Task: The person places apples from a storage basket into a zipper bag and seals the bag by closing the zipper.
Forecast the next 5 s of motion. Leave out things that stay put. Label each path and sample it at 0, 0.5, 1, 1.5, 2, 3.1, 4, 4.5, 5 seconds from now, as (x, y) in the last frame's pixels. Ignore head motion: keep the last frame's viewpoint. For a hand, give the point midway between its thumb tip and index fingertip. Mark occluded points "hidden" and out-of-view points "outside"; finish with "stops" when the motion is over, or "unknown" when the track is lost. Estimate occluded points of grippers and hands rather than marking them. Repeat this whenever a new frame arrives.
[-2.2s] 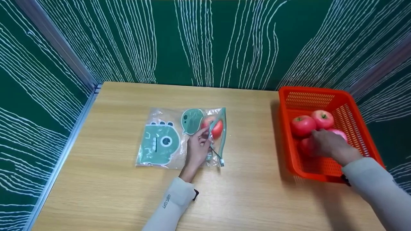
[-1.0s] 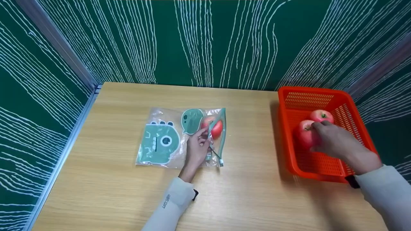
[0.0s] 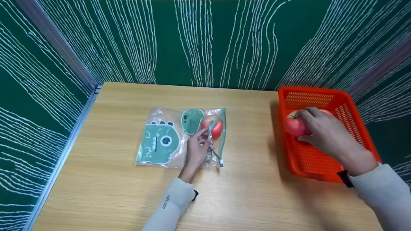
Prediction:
red apple: (297, 124) (280, 125) (261, 132) (247, 137) (238, 140) (225, 136) (219, 138) (216, 137) (213, 134)
red apple: (213, 127) (213, 127) (213, 127) (213, 127) (213, 127) (210, 125) (205, 123) (201, 122) (198, 121)
right hand: (306, 128) (290, 128) (271, 135) (258, 139) (248, 141) (237, 137) (226, 135) (224, 134) (221, 131)

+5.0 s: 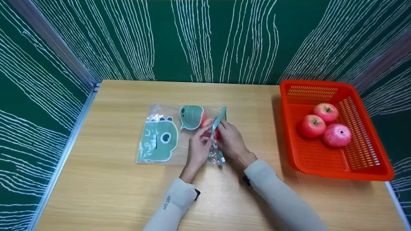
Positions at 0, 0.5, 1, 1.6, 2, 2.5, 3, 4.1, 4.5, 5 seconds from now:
right hand: (221, 128) (222, 129) (235, 129) (260, 127) (280, 123) (299, 121) (315, 121) (319, 123) (319, 126) (318, 127)

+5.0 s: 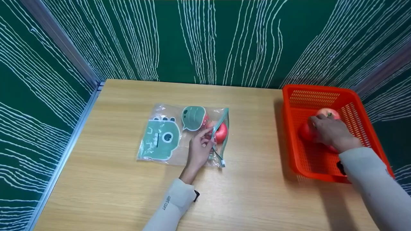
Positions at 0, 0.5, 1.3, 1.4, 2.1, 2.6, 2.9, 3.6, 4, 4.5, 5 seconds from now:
red apple: (309, 132) (309, 131) (311, 130) (311, 129) (305, 121) (289, 119) (279, 122) (260, 132) (253, 134) (245, 137) (239, 136)
right hand: (319, 132) (318, 131) (320, 128) (320, 128) (313, 122) (298, 121) (286, 124) (267, 134) (261, 136) (254, 137) (249, 136)

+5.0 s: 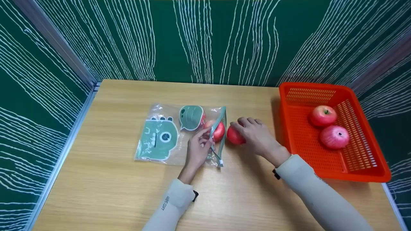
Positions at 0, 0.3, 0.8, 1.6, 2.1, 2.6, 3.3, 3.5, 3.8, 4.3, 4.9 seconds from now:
red apple: (216, 131) (216, 131) (212, 129) (205, 129) (198, 130) (194, 131) (189, 133) stops
red apple: (236, 134) (233, 133) (230, 134) (224, 135) (219, 136) (216, 137) (213, 137) (213, 137) (214, 137) stops
right hand: (246, 134) (244, 133) (240, 132) (234, 133) (228, 134) (223, 134) (220, 135) (220, 134) (221, 135) (228, 132) (250, 129)

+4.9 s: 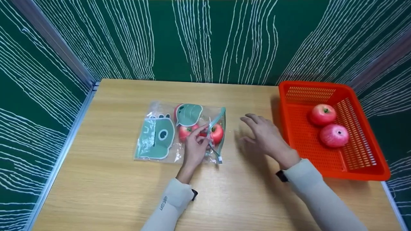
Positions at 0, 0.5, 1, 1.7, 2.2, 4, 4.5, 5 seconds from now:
pinkish streaked apple: (335, 135) (335, 135) (335, 135) (335, 135) (330, 135) hidden (330, 137) (326, 132)
right hand: (250, 128) (275, 125) (297, 125) (321, 122) (335, 125) unknown

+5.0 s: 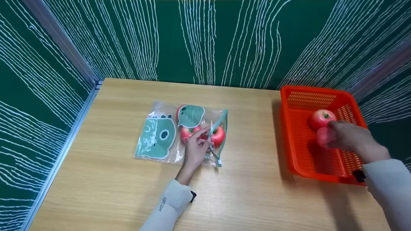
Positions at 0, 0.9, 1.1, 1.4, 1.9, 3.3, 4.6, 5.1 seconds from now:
red apple: (189, 133) (189, 133) (189, 133) (189, 133) (189, 133) (189, 133) (182, 134) (178, 133)
red apple: (216, 136) (216, 136) (216, 136) (216, 136) (216, 136) (216, 136) (203, 133) (197, 133)
pinkish streaked apple: (327, 137) (308, 124) (302, 124) (293, 123) (273, 128) (235, 134) (222, 135) (218, 135)
right hand: (333, 133) (315, 125) (310, 124) (301, 123) (280, 129) (244, 135) (230, 134) (225, 134)

